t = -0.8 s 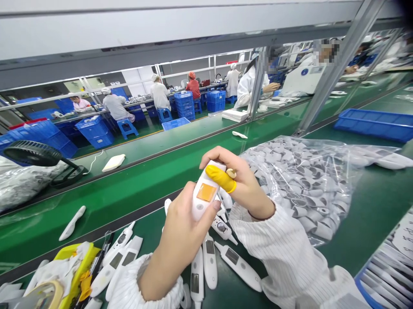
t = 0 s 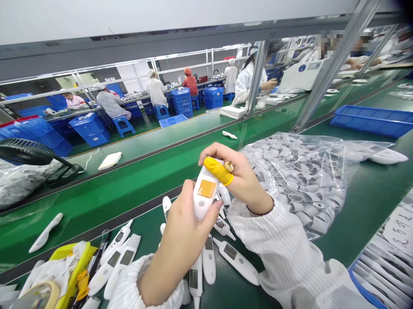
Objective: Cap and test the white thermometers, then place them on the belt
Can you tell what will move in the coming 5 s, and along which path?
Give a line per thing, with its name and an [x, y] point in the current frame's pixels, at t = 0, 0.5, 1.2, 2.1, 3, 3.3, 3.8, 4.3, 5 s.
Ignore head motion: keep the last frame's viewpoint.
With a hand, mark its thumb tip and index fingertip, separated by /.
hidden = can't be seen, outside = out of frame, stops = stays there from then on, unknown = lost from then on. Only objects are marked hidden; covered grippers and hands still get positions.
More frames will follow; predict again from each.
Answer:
white digital thermometer: [206, 191] [204, 190] [210, 189] [186, 180] [175, 183] [184, 188] [180, 184] [180, 182] [176, 181]
white probe cap: [215, 163] [206, 165] [212, 162] [189, 158] [163, 158] [179, 166] [166, 161] [166, 159] [171, 158]
wooden-handled pick tool: [228, 167] [223, 165] [230, 159] [215, 153] [195, 178] [201, 193] [199, 213] [203, 197] [211, 181]
silver coin battery: hidden hidden hidden hidden [172, 180] [180, 186] [177, 184] stops
left hand: [217, 199]/[200, 203] [212, 196]/[199, 203] [212, 195]/[217, 191] [198, 185]/[179, 171] [170, 171]/[180, 170] [182, 192]/[190, 163] [183, 189]/[175, 157] [181, 189]/[171, 155] [179, 188]/[167, 154]
right hand: [201, 162]/[203, 167] [197, 162]/[200, 167] [206, 154]/[201, 163] [206, 149]/[212, 159] [181, 183]/[191, 185] [191, 179]/[178, 183] [183, 192]/[174, 188] [174, 190]/[182, 187] [178, 183]/[179, 161]

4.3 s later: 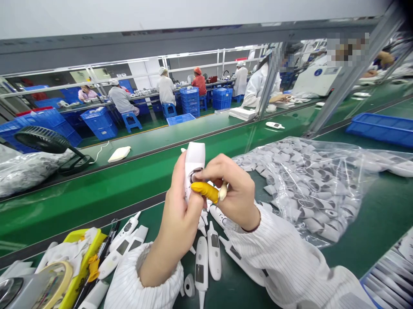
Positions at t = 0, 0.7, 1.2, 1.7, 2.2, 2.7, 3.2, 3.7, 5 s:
white digital thermometer: [194, 178] [189, 177] [187, 173] [170, 164] [129, 183] stops
white digital thermometer: [183, 150] [183, 150] [183, 150] [183, 150] [183, 150] [164, 146] [164, 176] [217, 188] [215, 187]
white probe cap: [196, 151] [198, 151] [180, 147] [175, 152] [146, 172] [121, 190] stops
white probe cap: hidden hidden hidden hidden hidden [257, 164] [237, 147] [232, 154] [221, 163]
wooden-handled pick tool: [223, 192] [226, 178] [257, 173] [255, 172] [257, 173] [262, 169] [260, 158] [263, 160] [247, 171]
silver coin battery: [197, 177] [192, 176] [187, 171] hidden hidden hidden hidden hidden hidden
left hand: [197, 184]/[189, 150] [195, 183]/[184, 149] [187, 179]/[178, 148] [174, 169]/[167, 158] [156, 165]/[149, 163] [159, 153]/[157, 153] [185, 167]/[182, 150] [234, 195]/[211, 157] [218, 192]/[206, 199]
right hand: [193, 183]/[201, 181] [195, 177]/[194, 157] [254, 172]/[257, 166] [259, 170]/[253, 165] [259, 174]/[253, 163] [255, 165]/[256, 159] [245, 137]/[234, 138] [229, 151]/[227, 145] [217, 160]/[208, 155]

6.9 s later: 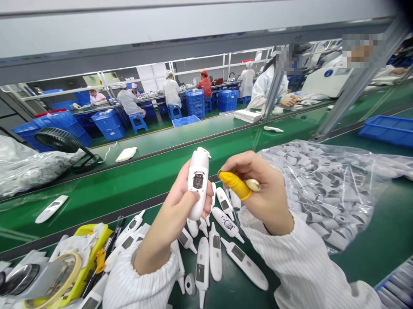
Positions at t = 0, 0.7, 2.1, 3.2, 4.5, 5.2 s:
white digital thermometer: [197, 184] [200, 185] [191, 178] [40, 214] stops
white digital thermometer: [208, 154] [208, 154] [208, 154] [163, 162] [207, 191] [203, 187]
white probe cap: [201, 159] [202, 159] [191, 154] [139, 185] stops
white probe cap: hidden hidden hidden hidden [223, 160] [215, 166]
wooden-handled pick tool: [252, 185] [249, 222] [249, 193] [263, 194] [254, 171] [242, 179]
silver coin battery: [221, 174] [208, 187] [193, 176] hidden hidden hidden
left hand: [201, 194]/[200, 156] [205, 189]/[198, 156] [197, 185]/[187, 150] [166, 164]/[161, 163] [224, 196]/[202, 155] [218, 190]/[203, 159]
right hand: [221, 176]/[225, 174] [212, 190]/[206, 193] [258, 195]/[248, 190] [263, 193]/[254, 184] [219, 167]/[223, 149] [210, 169]/[207, 157]

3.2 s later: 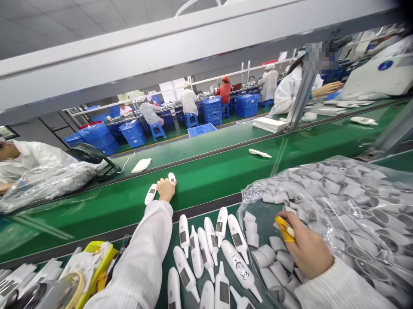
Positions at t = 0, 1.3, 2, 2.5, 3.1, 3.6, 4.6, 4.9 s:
white digital thermometer: [172, 179] [196, 262] [190, 255] [195, 251] [169, 231] [181, 233] [187, 244] [184, 237]
white probe cap: hidden [198, 254] [195, 247] [196, 242] [162, 202] [182, 212] [185, 215] [178, 213]
wooden-handled pick tool: [289, 231] [264, 246] [246, 250] [244, 245] [216, 221] [209, 226] [239, 295] [211, 300]
silver coin battery: hidden hidden hidden hidden [176, 215] [190, 223] [197, 240] [188, 240]
left hand: [175, 179]/[170, 178] [223, 260]/[200, 194] [217, 246]/[203, 197] [215, 240]/[198, 248] [171, 211]/[185, 202] [187, 218]/[199, 201] [197, 252]/[200, 199] [193, 243]/[183, 192]
right hand: [290, 231]/[276, 216] [212, 229]/[222, 196] [203, 226]/[203, 204] [204, 220]/[201, 198] [207, 222]/[216, 231] [207, 221]/[217, 232] [204, 246]/[195, 251] [197, 246]/[189, 249]

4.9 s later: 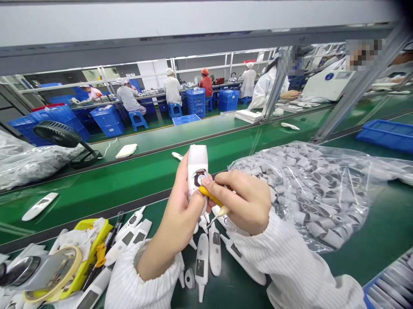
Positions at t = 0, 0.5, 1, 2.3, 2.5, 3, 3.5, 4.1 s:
white digital thermometer: [197, 179] [203, 179] [189, 174] [166, 170] stops
white digital thermometer: [177, 156] [177, 156] [177, 156] [144, 163] [143, 163] [163, 153] [207, 175] [216, 183]
white probe cap: [198, 154] [207, 156] [184, 148] [164, 177] stops
white probe cap: hidden hidden hidden hidden hidden [243, 164] [233, 150] [226, 158]
wooden-handled pick tool: [223, 210] [229, 178] [258, 183] [255, 190] [253, 190] [254, 171] [261, 156] [254, 161]
silver coin battery: [201, 179] [209, 179] [189, 171] hidden hidden hidden hidden hidden
left hand: [203, 186]/[192, 150] [207, 193]/[200, 153] [194, 181]/[187, 147] [152, 162]/[144, 161] [149, 161]/[143, 162] [156, 141]/[164, 142] [208, 176]/[206, 156] [228, 190]/[210, 159]
right hand: [209, 183]/[204, 185] [194, 188]/[207, 175] [263, 181]/[258, 179] [257, 189]/[243, 176] [255, 189]/[240, 178] [239, 168]/[241, 161] [234, 145]/[238, 142] [224, 156]/[221, 150]

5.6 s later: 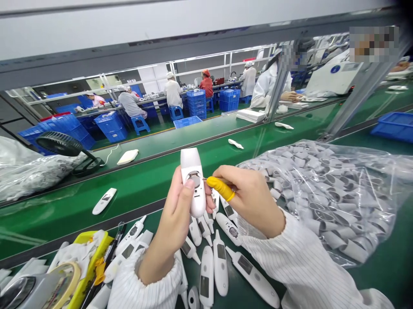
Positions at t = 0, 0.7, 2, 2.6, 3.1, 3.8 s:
white digital thermometer: [194, 183] [200, 195] [200, 187] [190, 181] [192, 175] [165, 173]
white probe cap: [190, 156] [210, 168] [202, 161] [189, 156] [195, 158] [168, 169]
wooden-handled pick tool: [214, 180] [223, 201] [224, 187] [246, 183] [262, 197] [276, 195]
silver coin battery: [194, 180] [200, 191] [202, 189] [191, 179] hidden hidden
left hand: [194, 176]/[201, 173] [205, 198]/[214, 172] [205, 196]/[200, 160] [194, 190]/[189, 155] [196, 184]/[191, 155] [172, 172]/[166, 170]
right hand: [215, 178]/[216, 188] [212, 183]/[200, 189] [194, 203]/[213, 181] [226, 181]/[224, 172] [267, 198]/[263, 195] [267, 195]/[257, 186]

